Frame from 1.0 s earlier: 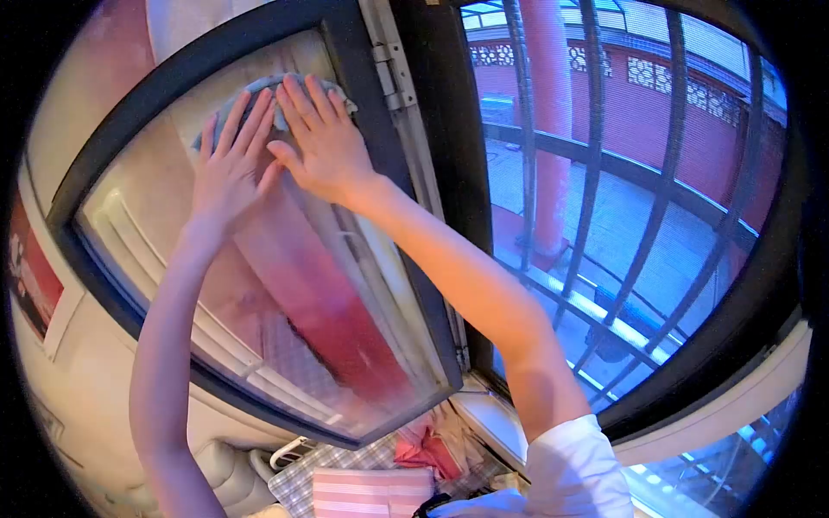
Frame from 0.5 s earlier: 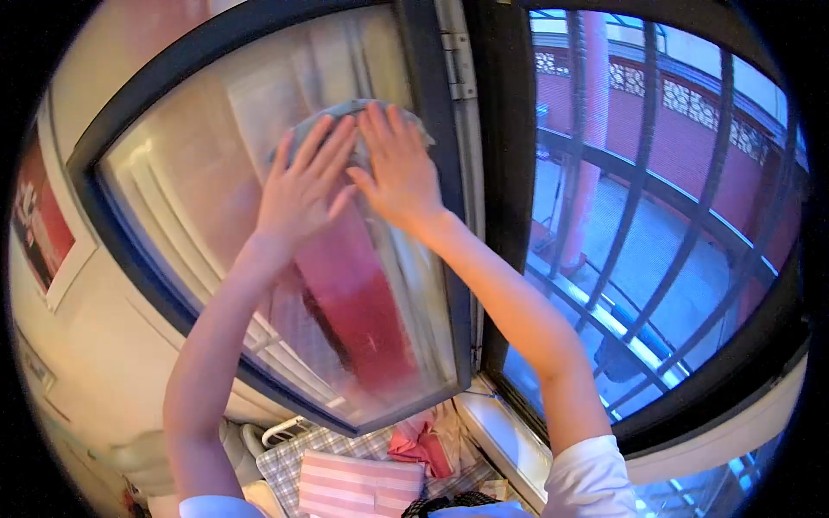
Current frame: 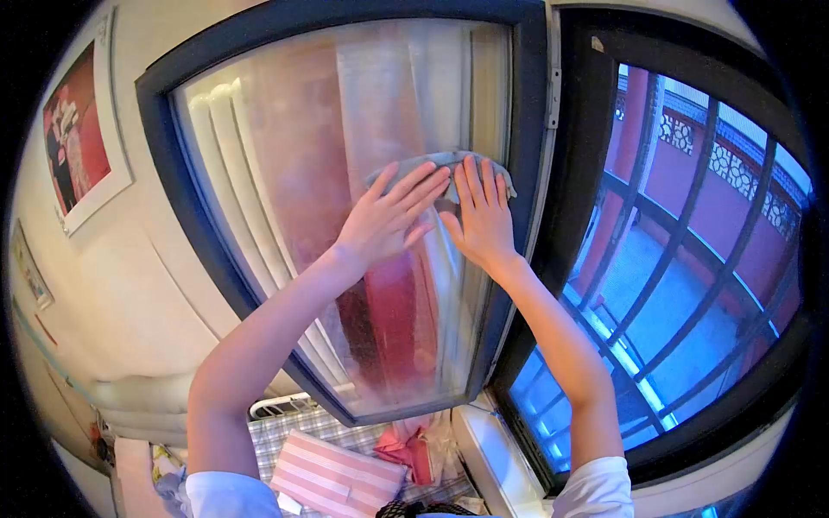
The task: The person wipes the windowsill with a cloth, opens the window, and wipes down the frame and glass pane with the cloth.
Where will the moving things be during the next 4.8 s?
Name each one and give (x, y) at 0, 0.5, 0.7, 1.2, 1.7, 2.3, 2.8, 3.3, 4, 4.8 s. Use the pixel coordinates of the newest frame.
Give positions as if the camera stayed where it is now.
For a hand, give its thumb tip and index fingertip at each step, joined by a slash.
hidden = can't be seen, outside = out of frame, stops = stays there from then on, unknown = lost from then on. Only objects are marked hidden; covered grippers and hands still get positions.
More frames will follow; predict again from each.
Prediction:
blue-grey cleaning cloth: (443, 175) (415, 179) (406, 162) (383, 135) (364, 174) (357, 215) (347, 207) (314, 188) (286, 187) (290, 231)
left hand: (426, 228)/(444, 179) (393, 231)/(410, 183) (381, 217)/(401, 167) (365, 192)/(382, 140) (350, 228)/(360, 181) unknown
right hand: (440, 214)/(458, 167) (421, 219)/(420, 173) (413, 202)/(406, 159) unknown

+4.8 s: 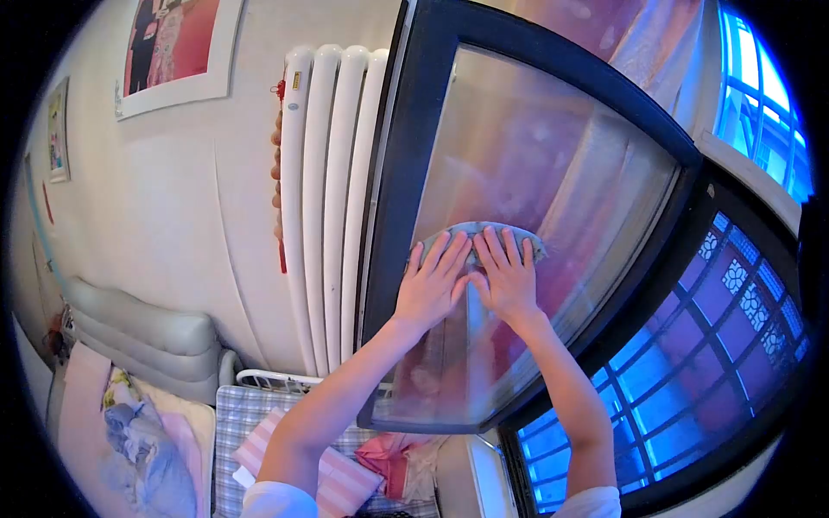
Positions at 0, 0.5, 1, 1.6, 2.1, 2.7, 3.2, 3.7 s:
blue-grey cleaning cloth: (475, 242) (472, 243) (479, 210) (479, 221) (472, 261) (466, 282) (469, 290) (491, 281)
left hand: (467, 278)/(466, 240) (464, 281)/(458, 242) (470, 249)/(458, 205) (468, 260)/(466, 217) (460, 295)/(461, 259) (455, 315)/(457, 282) (452, 323)/(459, 292) (465, 314)/(480, 284)
right hand: (469, 274)/(476, 236) (464, 272)/(469, 235) (467, 241)/(468, 201) (468, 254)/(475, 213) (465, 291)/(471, 255) (458, 312)/(466, 278) (468, 319)/(471, 287) (490, 312)/(494, 278)

